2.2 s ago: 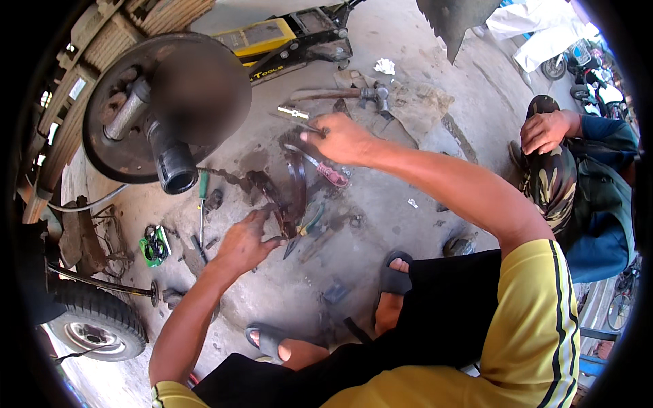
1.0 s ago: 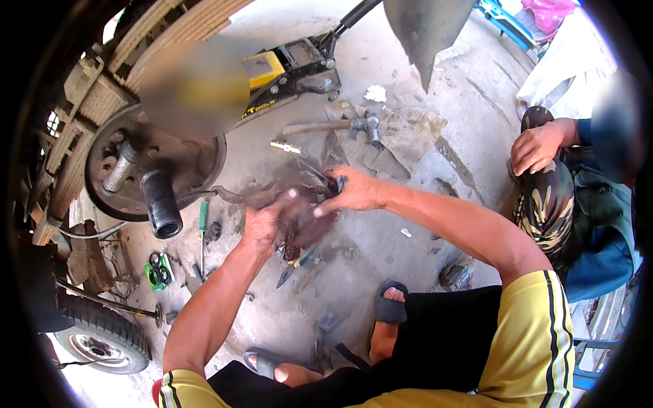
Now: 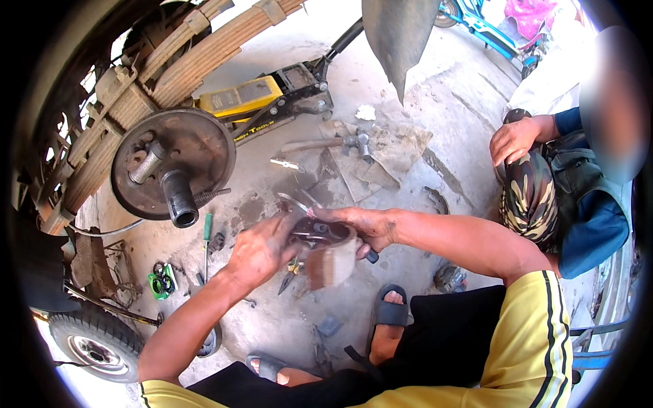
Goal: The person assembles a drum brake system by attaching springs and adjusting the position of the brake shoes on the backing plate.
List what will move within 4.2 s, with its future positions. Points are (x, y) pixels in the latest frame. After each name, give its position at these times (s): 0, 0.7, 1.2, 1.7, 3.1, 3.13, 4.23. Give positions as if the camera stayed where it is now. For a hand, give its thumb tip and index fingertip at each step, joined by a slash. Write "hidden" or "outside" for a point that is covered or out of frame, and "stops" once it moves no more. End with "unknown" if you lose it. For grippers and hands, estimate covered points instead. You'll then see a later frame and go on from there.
rusty curved brake shoe with lever and spring: (329, 248) (281, 152) (255, 154) (242, 163) (254, 149) (251, 148) (217, 156)
long screwdriver with dark handle: (359, 248) (300, 127) (284, 127) (270, 133) (298, 141) (295, 140) (253, 150)
left hand: (295, 254)/(295, 215) (276, 216)/(266, 186) (248, 197)/(250, 180) (223, 197)/(224, 193) (213, 151)/(215, 148) (210, 153)/(211, 149) (176, 187)/(169, 175)
right hand: (315, 206)/(322, 244) (273, 164)/(276, 151) (256, 178)/(257, 170) (232, 183)/(237, 157) (247, 189)/(247, 135) (244, 188)/(244, 135) (216, 182)/(211, 141)

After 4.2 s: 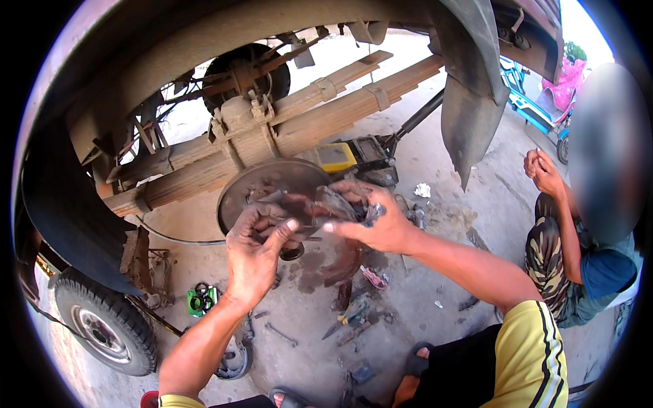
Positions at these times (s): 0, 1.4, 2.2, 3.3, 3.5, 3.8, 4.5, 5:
rusty curved brake shoe with lever and spring: (329, 209) (311, 194) (307, 191) (309, 195) (302, 194) (306, 193) (309, 194) (294, 198)
long screwdriver with dark handle: (363, 212) (335, 178) (327, 178) (324, 213) (322, 213) (323, 213) (325, 209) (310, 229)
left hand: (292, 224)/(284, 213) (251, 205)/(246, 191) (255, 202)/(249, 188) (261, 206)/(256, 191) (257, 204)/(255, 190) (258, 205)/(257, 190) (261, 204)/(259, 191) (253, 205)/(250, 197)
right hand: (329, 230)/(327, 196) (308, 199)/(315, 185) (309, 205)/(312, 173) (312, 217)/(299, 166) (304, 217)/(295, 164) (310, 216)/(306, 165) (322, 212)/(303, 163) (307, 228)/(290, 171)

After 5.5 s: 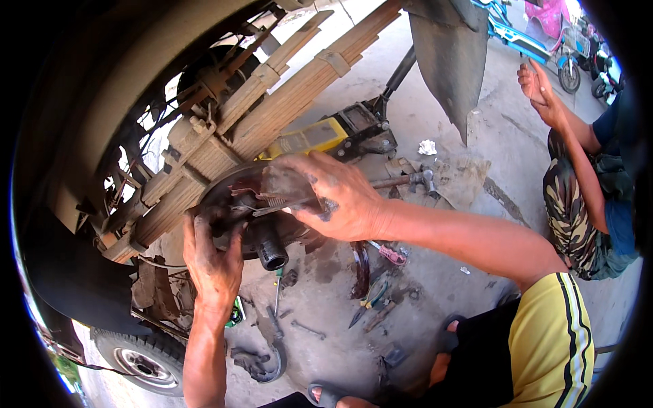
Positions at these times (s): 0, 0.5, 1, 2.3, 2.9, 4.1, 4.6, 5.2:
rusty curved brake shoe with lever and spring: (286, 191) (273, 194) (261, 193) (252, 198) (261, 198) (262, 188) stops
long screwdriver with dark handle: (291, 205) (275, 209) (267, 196) (256, 224) (256, 214) (275, 218) (274, 217) (273, 213)
left hand: (235, 225)/(221, 214) (221, 226)/(208, 217) (210, 229)/(203, 215) (212, 226)/(199, 208) (212, 221)/(200, 203) (225, 222)/(196, 207) (223, 205)/(211, 201) (222, 201)/(205, 195)
right hand: (294, 211)/(281, 160) (290, 214)/(276, 168) (284, 209)/(277, 168) (277, 215)/(265, 177) (288, 208)/(277, 175) (287, 195)/(288, 163) (286, 202)/(276, 170) (285, 197)/(267, 172)

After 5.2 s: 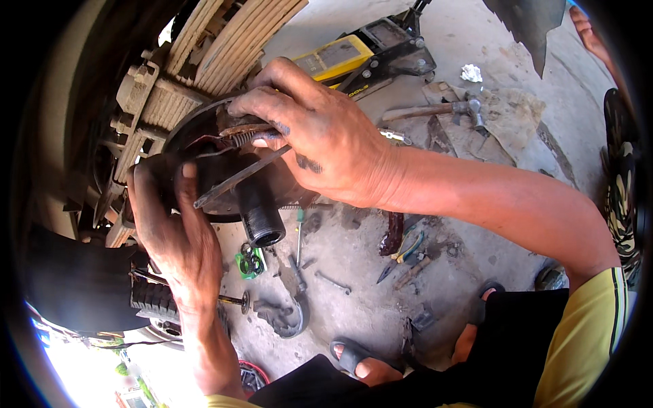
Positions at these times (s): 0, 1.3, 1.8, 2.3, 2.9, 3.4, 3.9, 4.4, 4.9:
rusty curved brake shoe with lever and spring: (245, 133) (236, 145) (225, 152) (216, 151) (211, 154) (212, 153) (214, 143) (263, 164) (279, 175)
long screwdriver with dark handle: (260, 165) (279, 191) (277, 203) (268, 217) (265, 222) (261, 216) (273, 195) (286, 185) (243, 179)
left hand: (183, 163)/(167, 158) (195, 183)/(183, 181) (204, 183)/(191, 184) (217, 186)/(188, 194) (204, 193)/(185, 181) (208, 187)/(186, 180) (202, 167)/(185, 161) (194, 167)/(181, 150) (193, 167)/(176, 151)
right hand: (279, 138)/(240, 108) (263, 154)/(205, 131) (245, 164)/(231, 143) (237, 170)/(220, 151) (237, 176)/(215, 161) (231, 175)/(230, 161) (230, 150)/(219, 131) (233, 146)/(211, 142) (226, 150)/(217, 130)

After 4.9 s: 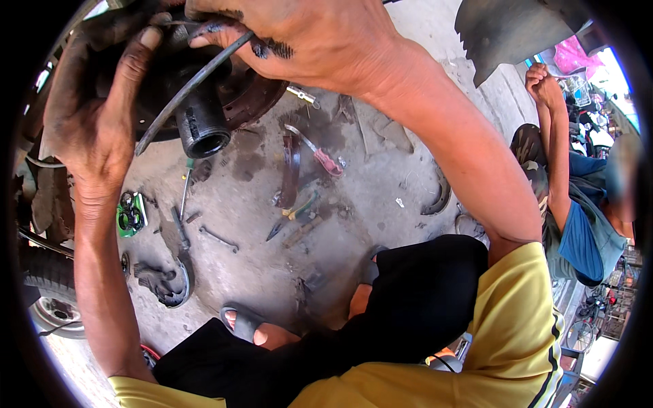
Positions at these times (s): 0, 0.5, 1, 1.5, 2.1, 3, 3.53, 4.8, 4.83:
rusty curved brake shoe with lever and spring: (243, 80) (233, 39) (220, 41) (220, 36) (215, 38) (207, 26) (202, 15) (204, 50) (206, 47)
long screwdriver with dark handle: (212, 66) (278, 69) (254, 67) (242, 61) (223, 59) (212, 44) (204, 32) (128, 24) (127, 21)
left hand: (136, 49)/(125, 26) (161, 57)/(145, 53) (173, 64)/(155, 52) (170, 65)/(151, 60) (168, 66)/(147, 60) (178, 59)/(145, 49) (187, 51)/(146, 46) (180, 57)/(160, 40) (179, 57)/(158, 41)
right hand: (214, 25)/outside (287, 80)/(296, 82) (260, 75)/(268, 76) (259, 79)/(242, 43) (267, 87)/(226, 49) (274, 67)/(205, 51) (266, 52)/(211, 39) outside outside

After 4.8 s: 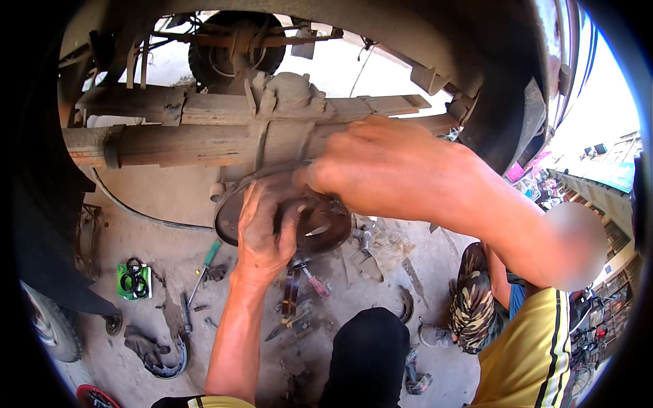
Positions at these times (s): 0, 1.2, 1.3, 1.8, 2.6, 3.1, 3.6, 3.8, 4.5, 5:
rusty curved brake shoe with lever and spring: (318, 211) (318, 196) (317, 196) (313, 199) (299, 202) (301, 194) (306, 197) stops
long screwdriver with dark handle: (318, 194) (334, 182) (333, 182) (317, 191) (303, 214) (304, 217) (305, 218) (310, 222) (317, 221) (322, 222)
left hand: (296, 206)/(292, 192) (272, 204)/(279, 189) (269, 205)/(278, 188) (254, 206)/(279, 193) (251, 201)/(268, 187) (262, 202)/(272, 187) (265, 201)/(295, 174) (265, 200)/(296, 175) (263, 200)/(285, 172) (260, 200)/(286, 177)
right hand: (342, 189)/(339, 184) (309, 216)/(335, 170) (306, 215)/(332, 171) (304, 218)/(324, 185) (292, 221)/(310, 185) (300, 219)/(315, 179) (303, 220)/(312, 177) (308, 217)/(311, 178) (313, 222)/(314, 183) (318, 224)/(320, 183)

